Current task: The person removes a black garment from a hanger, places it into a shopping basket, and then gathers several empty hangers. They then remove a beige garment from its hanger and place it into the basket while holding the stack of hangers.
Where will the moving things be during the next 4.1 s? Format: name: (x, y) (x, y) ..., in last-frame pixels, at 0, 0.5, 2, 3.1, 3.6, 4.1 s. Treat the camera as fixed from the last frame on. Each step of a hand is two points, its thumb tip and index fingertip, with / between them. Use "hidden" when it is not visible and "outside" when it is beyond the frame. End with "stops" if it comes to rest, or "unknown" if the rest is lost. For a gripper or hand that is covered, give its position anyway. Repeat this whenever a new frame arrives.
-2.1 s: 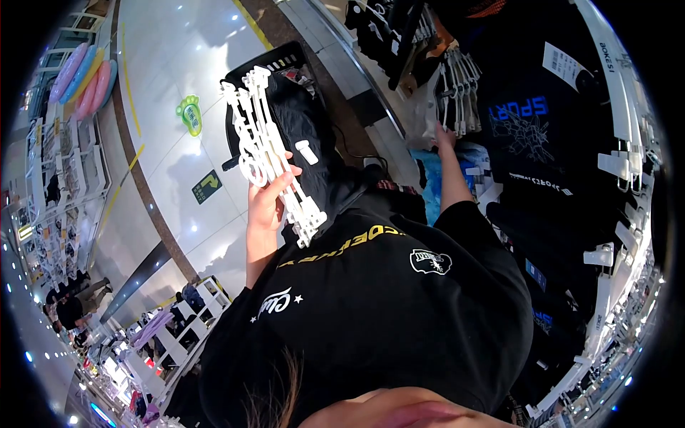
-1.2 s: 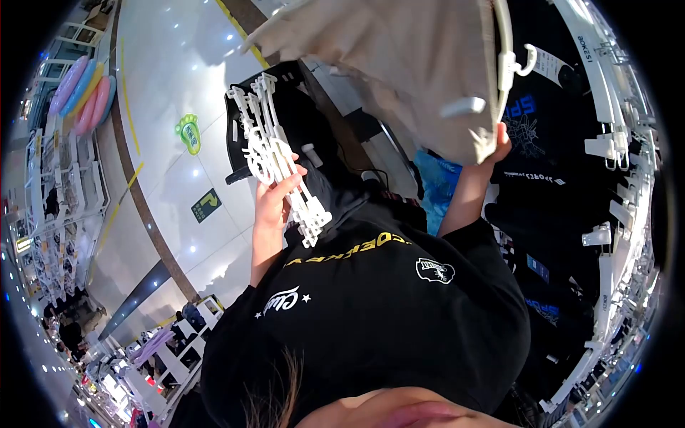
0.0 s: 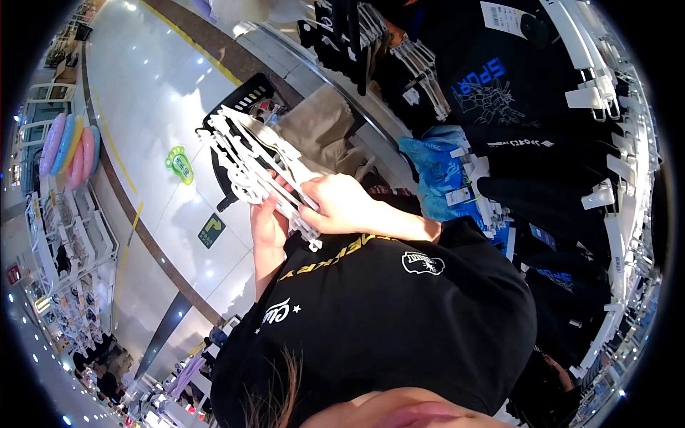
bunch of white hangers with garments: (257, 173) (258, 179) (248, 191) (244, 205) (263, 187) (266, 178)
gray-beige shorts on hanger: (305, 139) (292, 154) (299, 180) hidden hidden hidden
black shorts on hanger: (409, 94) (409, 94) (412, 133) (276, 183) (277, 159) (305, 164)
beige shorts on hanger: hidden hidden hidden (395, 95) (395, 95) (409, 90)
left hand: (275, 192)/(268, 172) (284, 193)/(276, 178) (273, 206)/(264, 187) (267, 216)/(260, 202) (288, 200)/(282, 186) (291, 192)/(282, 179)
right hand: (304, 207)/(316, 198) (309, 225)/(315, 206) (424, 122)/(428, 129) (284, 233)/(290, 220) (305, 213)/(307, 212) (427, 106)/(437, 104)

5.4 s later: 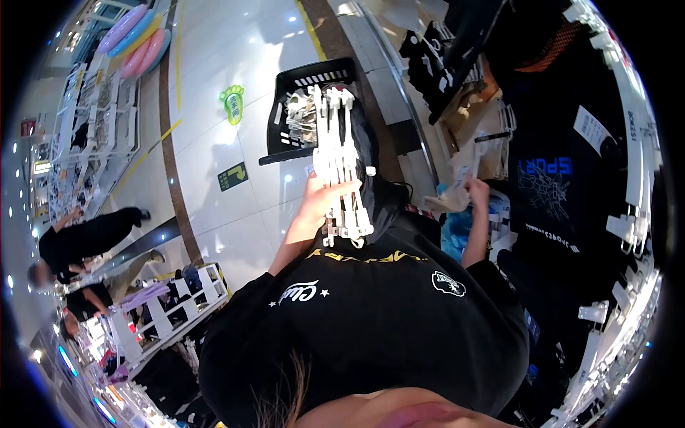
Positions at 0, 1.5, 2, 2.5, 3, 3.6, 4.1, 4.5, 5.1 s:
bunch of white hangers with garments: (339, 163) (320, 164) (322, 169) (372, 163) (382, 162) (375, 172) (345, 166) (327, 163) (320, 155)
beige shorts on hanger: (460, 177) (323, 161) (333, 173) (437, 176) (461, 179) (449, 191) (413, 194) (389, 197) (376, 185)
beige shorts on hanger: (485, 139) (485, 139) (485, 139) (485, 139) (484, 134) (480, 150) (465, 185) (441, 161) (468, 149)
left hand: (355, 185)/(351, 170) (337, 185)/(334, 163) (346, 186)/(337, 166) (392, 182)/(387, 168) (400, 181)/(398, 171) (392, 189)/(390, 179) (360, 180)/(362, 169) (338, 176)/(339, 168) (332, 168)/(331, 159)
right hand: (467, 173)/(465, 187) (341, 208)/(356, 204) (458, 127)/(458, 128) (481, 182)/(487, 180) (471, 195)/(475, 193) (484, 159)/(486, 156) (473, 194)/(472, 197) (488, 179)/(484, 175) (528, 203)/(519, 188)

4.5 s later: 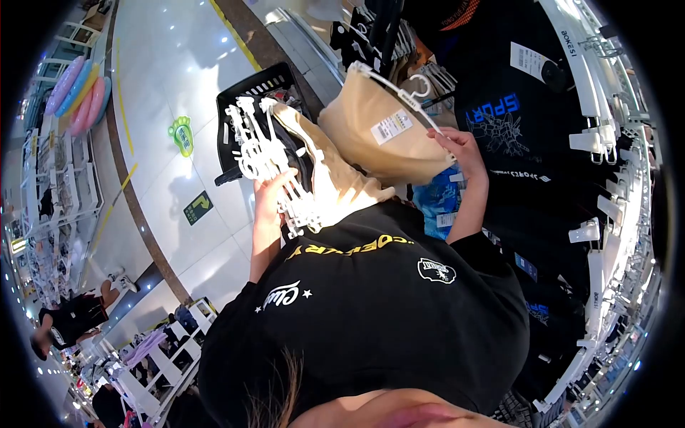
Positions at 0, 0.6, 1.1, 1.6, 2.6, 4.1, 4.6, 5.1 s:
bunch of white hangers with garments: (274, 164) (266, 157) (275, 153) (284, 144) (297, 149) (356, 147) (384, 129) (325, 109)
beige shorts on hanger: (337, 177) (327, 170) (333, 168) (341, 162) (318, 129) hidden hidden hidden
beige shorts on hanger: (383, 131) (404, 109) (400, 80) (426, 89) (330, 131) hidden hidden hidden
left hand: (287, 173)/(287, 166) (280, 167)/(277, 159) (288, 162)/(285, 154) (300, 158)/(298, 150) (317, 156)/(310, 145) (373, 175)/(345, 153) (400, 171)/(365, 141) (349, 145)/(310, 101)
right hand: (437, 137)/(432, 135) (482, 147)/(468, 136) (510, 159)/(498, 141) (506, 167)/(492, 146) (326, 186)/(329, 160) (355, 157)/(349, 142) (383, 140)/(374, 133) (330, 125)/(322, 114)

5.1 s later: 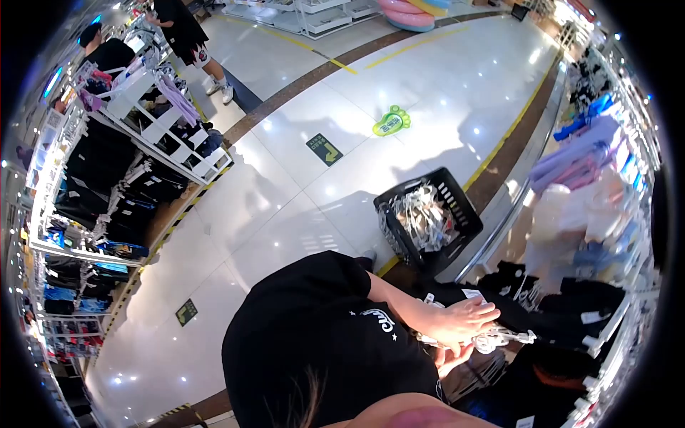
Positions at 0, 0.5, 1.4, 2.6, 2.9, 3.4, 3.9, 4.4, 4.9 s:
bunch of white hangers with garments: (482, 332) (495, 233) (496, 187) (428, 207) stops
black shopping basket: (428, 219) (428, 219) (428, 219) (429, 218) (429, 217) (431, 218) (434, 210) (435, 209) (451, 192)
left hand: (458, 352)/(488, 322) (453, 241)/(475, 206) (370, 209)/(368, 193) (400, 240)/(403, 236) (402, 239)/(407, 235) (408, 243)/(409, 234) (419, 235)/(417, 227) (426, 237)/(424, 224) (470, 220)/(460, 205)
right hand: (469, 335)/(474, 322) (492, 256)/(499, 236) (494, 181)/(496, 171) (417, 231)/(417, 235) (419, 232)/(419, 235) (417, 232)/(417, 237) (426, 224)/(426, 225) (437, 220)/(437, 222) (475, 205)/(475, 209)

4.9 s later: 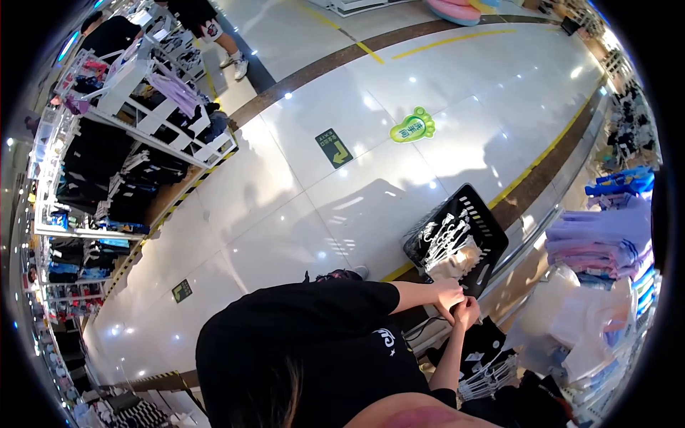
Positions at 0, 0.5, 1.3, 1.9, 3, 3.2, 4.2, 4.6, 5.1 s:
black shopping basket: (456, 242) (500, 208) (546, 157) (563, 137) (583, 108) (583, 105) (586, 96) (587, 95) (589, 92)
left hand: (450, 322)/(448, 299) (513, 260)/(497, 249) (551, 176)/(536, 171) (566, 150)/(559, 149) (582, 105)/(578, 104) (582, 103)/(579, 101) (585, 95)/(581, 94) (586, 93)/(582, 91) (589, 88)/(586, 87)
right hand: (466, 296)/(466, 298) (508, 246)/(506, 251) (546, 172)/(546, 178) (564, 152)/(563, 158) (581, 109)/(580, 114) (582, 105)/(582, 110) (586, 99)/(585, 103) (586, 98)/(585, 100) (588, 92)/(588, 96)

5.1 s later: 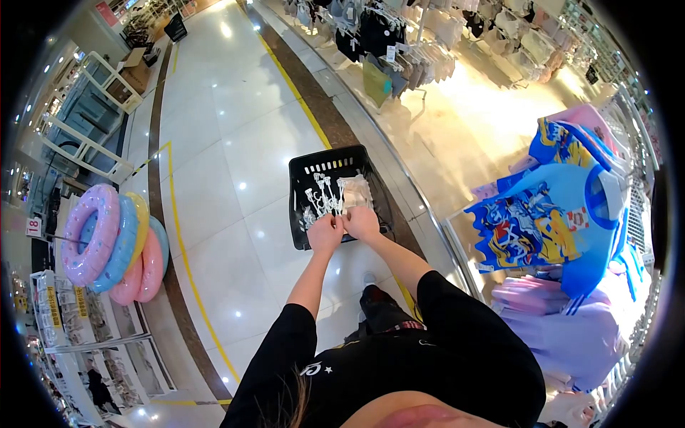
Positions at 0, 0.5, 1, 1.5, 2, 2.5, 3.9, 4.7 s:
black shopping basket: (336, 196) (311, 145) (276, 103) (267, 75) (257, 47) (244, 35) (223, 16) (214, 17)
left hand: (339, 217)/(334, 225) (308, 160)/(301, 169) (280, 109)/(278, 116) (275, 78)/(273, 84) (262, 49)/(261, 54) (252, 35)/(250, 40) (230, 13)/(230, 16) (223, 10)/(223, 12)
right hand: (345, 217)/(352, 220) (313, 163)/(321, 167) (289, 109)/(294, 113) (282, 79)/(287, 81) (268, 48)/(271, 50) (256, 34)/(259, 35) (234, 13)/(236, 14) (229, 12)/(232, 13)

